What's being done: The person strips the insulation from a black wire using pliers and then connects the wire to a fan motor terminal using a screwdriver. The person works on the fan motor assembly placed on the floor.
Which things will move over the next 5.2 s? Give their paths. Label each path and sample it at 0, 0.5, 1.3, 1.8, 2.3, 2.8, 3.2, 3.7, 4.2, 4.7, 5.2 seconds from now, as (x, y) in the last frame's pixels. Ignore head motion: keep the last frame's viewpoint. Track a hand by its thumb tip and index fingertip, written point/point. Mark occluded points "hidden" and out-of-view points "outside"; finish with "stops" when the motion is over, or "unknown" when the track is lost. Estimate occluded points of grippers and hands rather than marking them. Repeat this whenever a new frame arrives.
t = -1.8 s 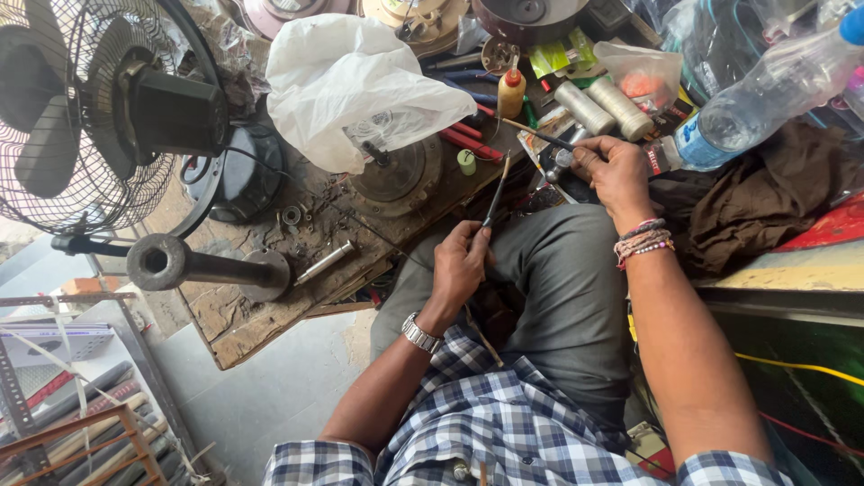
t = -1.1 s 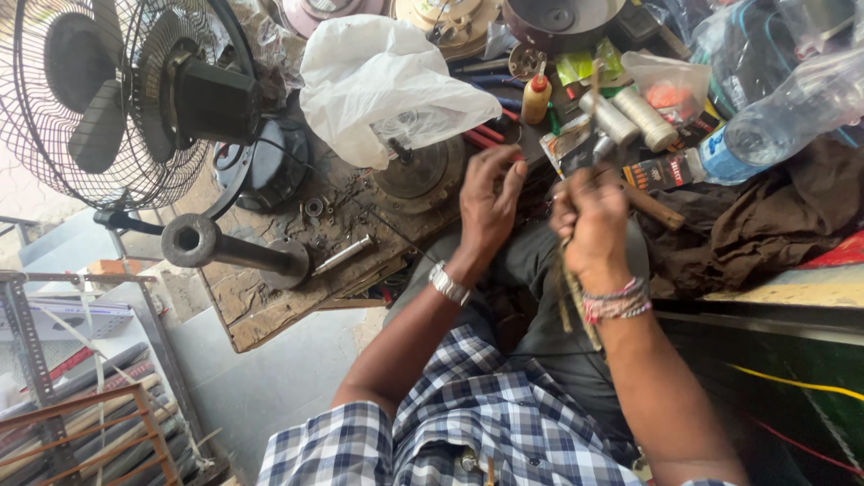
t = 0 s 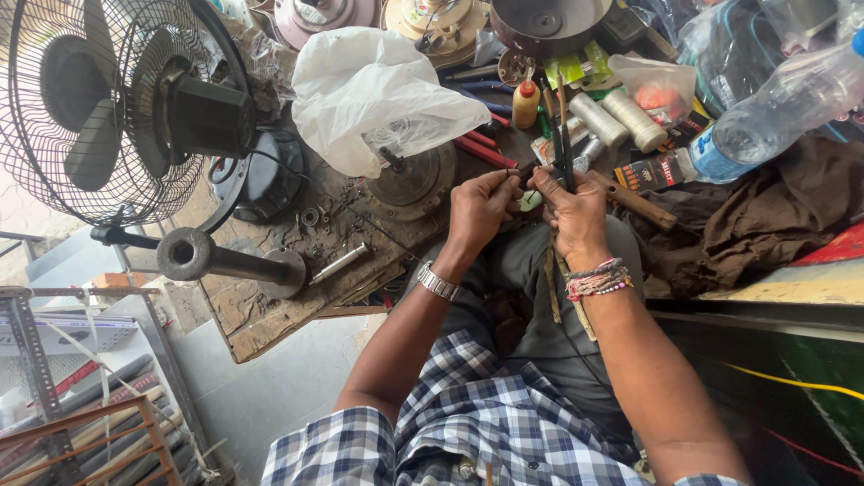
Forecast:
black test probe with taped lead: (555, 142) (552, 141) (569, 145) (575, 139) (548, 172) (488, 213) (512, 225) stops
black test probe with yellow-taped lead: (567, 151) (563, 151) (578, 148) (583, 143) (553, 160) (605, 170) (568, 168) stops
small pale green capacitor with wires: (531, 201) (526, 203) (476, 176) stops
left hand: (515, 181)/(516, 173) (519, 188)/(518, 174) (484, 157)/(487, 154) (477, 174)/(492, 153) (531, 218)/(526, 203) (487, 248)/(490, 251) (503, 261)/(502, 266) (506, 256)/(504, 261) stops
right hand: (539, 174)/(541, 173) (535, 177)/(537, 174) (555, 165)/(548, 168) (566, 160)/(553, 164) (553, 189)/(534, 189) (610, 170)/(616, 158) (591, 179)/(594, 174) stops

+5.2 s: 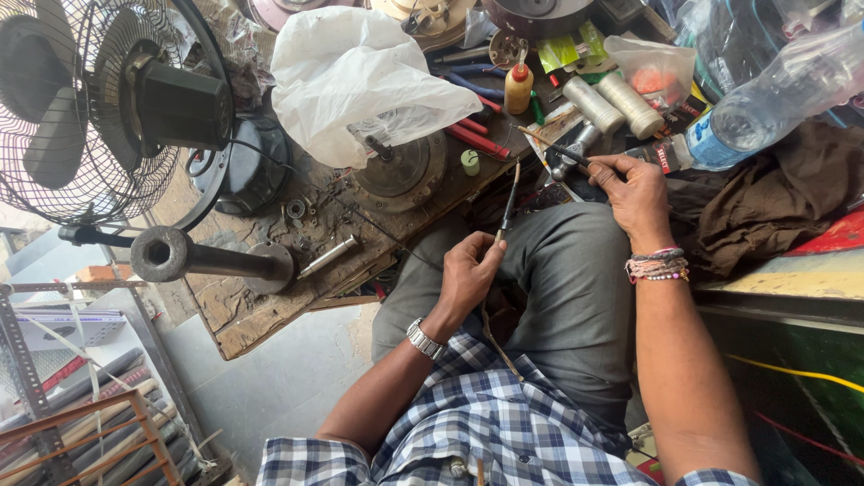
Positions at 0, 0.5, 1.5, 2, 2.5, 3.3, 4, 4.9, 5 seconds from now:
black test probe with taped lead: (509, 211) (508, 211) (510, 210) (559, 164) (583, 139) (548, 144) (547, 146) (559, 141) (558, 138)
black test probe with yellow-taped lead: (570, 155) (571, 154) (582, 158) (568, 158) (601, 138) (565, 146) (565, 148) (576, 147) (574, 146)
small pale green capacitor with wires: (470, 162) (470, 162) (470, 162) (470, 162) (488, 168) (516, 176) (513, 181) (480, 166) (482, 165)
left hand: (502, 242)/(501, 249) (502, 242)/(500, 248) (506, 246)/(503, 251) (554, 221)/(547, 206) (489, 151)/(485, 143) (496, 159)/(499, 156) (502, 168)/(499, 157) (469, 136)/(472, 128) (473, 136)/(476, 126)
right hand: (591, 166)/(591, 160) (591, 166)/(591, 160) (595, 164)/(602, 155) (553, 186)/(544, 176) (563, 154)/(569, 157) (521, 164)/(528, 162) (520, 167)/(527, 163) (536, 163)/(538, 154) (536, 161)/(537, 153)

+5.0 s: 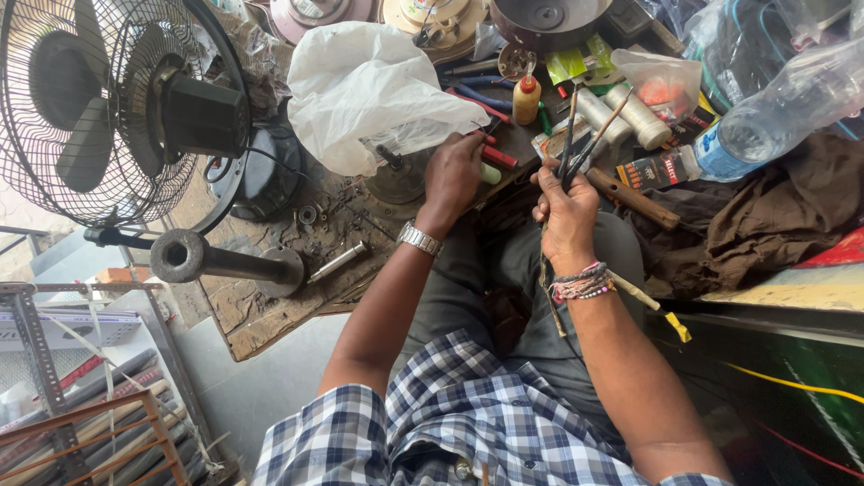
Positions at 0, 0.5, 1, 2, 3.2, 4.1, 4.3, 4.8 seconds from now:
black test probe with taped lead: (566, 149) (567, 151) (566, 154) (513, 221) (515, 215) stops
black test probe with yellow-taped lead: (582, 157) (585, 157) (590, 158) (572, 148) (560, 149) stops
left hand: (482, 146)/(484, 136) (488, 157)/(494, 158) (476, 161)/(487, 145) (506, 244)/(513, 231) (513, 235)/(516, 222) stops
right hand: (544, 171)/(545, 163) (545, 171)/(546, 163) (562, 173)/(552, 161) (584, 159)/(588, 146) (574, 161)/(578, 147) stops

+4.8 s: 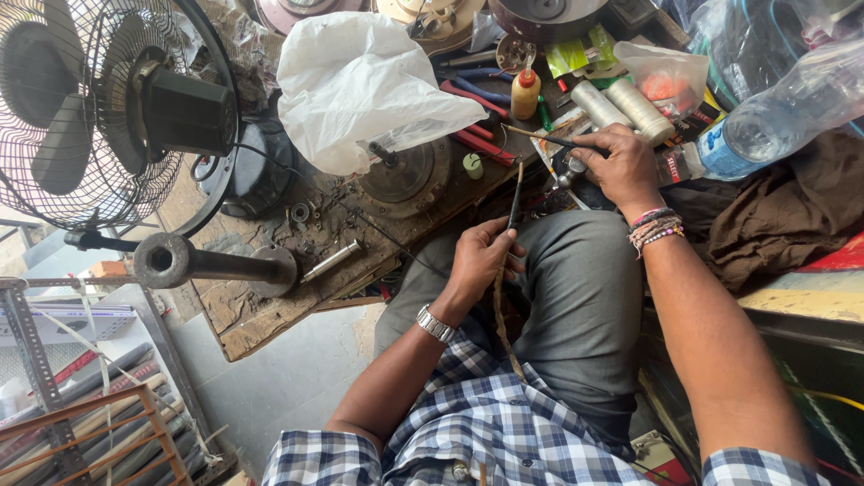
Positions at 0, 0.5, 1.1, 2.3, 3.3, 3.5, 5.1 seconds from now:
black test probe with taped lead: (514, 209) (514, 209) (515, 187) (552, 144) (566, 140) (566, 140) (582, 229)
black test probe with yellow-taped lead: (559, 140) (559, 142) (633, 128) (567, 148) (583, 145) (583, 146) (595, 229)
small pale green capacitor with wires: (473, 166) (473, 166) (473, 166) (520, 180) (523, 175) stops
left hand: (512, 230)/(514, 216) (511, 231)/(513, 216) (519, 217)/(520, 207) (515, 161)/(520, 164) (504, 167)/(510, 165) (499, 165)/(505, 163) (599, 251)/(610, 249)
right hand: (574, 153)/(578, 139) (573, 153)/(578, 139) (605, 128)/(609, 128) (523, 167)/(524, 165) (537, 167)/(540, 164) (540, 164)/(539, 162) outside

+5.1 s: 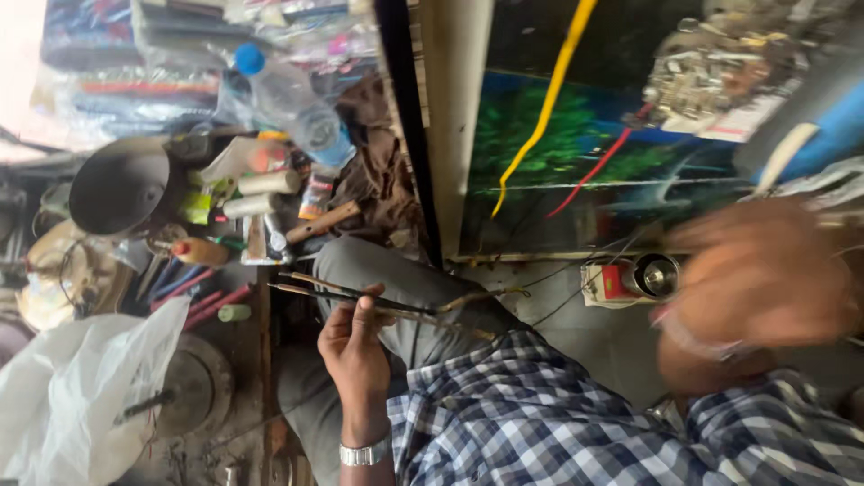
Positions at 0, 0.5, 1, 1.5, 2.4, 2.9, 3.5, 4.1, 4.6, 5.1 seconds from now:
black test probe with taped lead: (344, 298) (438, 290) hidden hidden hidden hidden hidden hidden hidden hidden
black test probe with yellow-taped lead: (351, 290) (451, 283) hidden hidden hidden hidden hidden hidden hidden hidden
small pale green capacitor with wires: (234, 313) (234, 313) (234, 313) (258, 327) (270, 280) stops
white plastic bag: (81, 392) (81, 392) (81, 392) (81, 392) (51, 432) hidden hidden hidden hidden hidden
left hand: (366, 299)/(377, 289) (468, 293)/(475, 293) (478, 344)/(474, 323) (309, 405)/(309, 397) (102, 441)/(86, 425) unknown

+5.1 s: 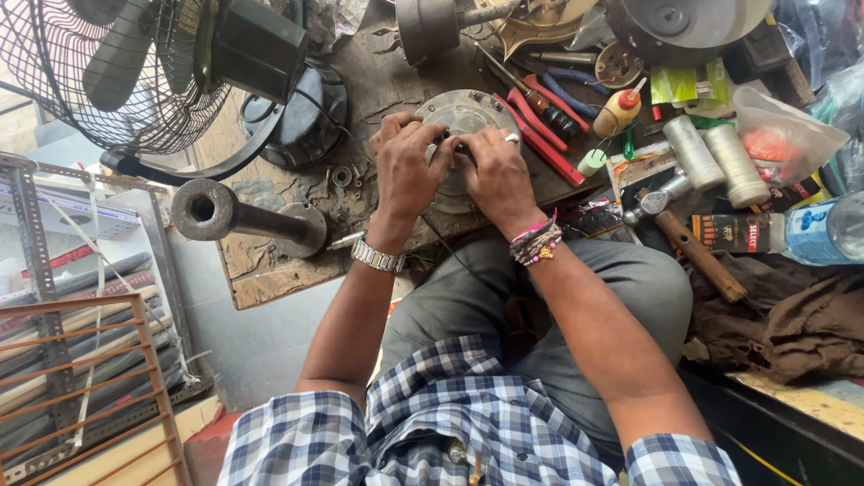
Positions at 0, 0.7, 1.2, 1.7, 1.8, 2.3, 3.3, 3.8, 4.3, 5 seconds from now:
small beige component with wires: hidden hidden hidden (528, 8) (528, 8) (528, 8) hidden hidden outside (501, 78)
left hand: (456, 142)/(443, 129) (455, 144)/(443, 127) (455, 145)/(442, 129) (457, 145)/(445, 129) (456, 145)/(445, 128) (456, 142)/(443, 132) outside unknown
right hand: (456, 155)/(459, 141) (456, 152)/(460, 144) (456, 152)/(462, 145) (460, 155)/(462, 143) (461, 153)/(462, 144) (459, 152)/(461, 143) (522, 172)/(532, 165) (529, 141)/(536, 135) (548, 103)/(550, 91) (518, 115)/(523, 90)

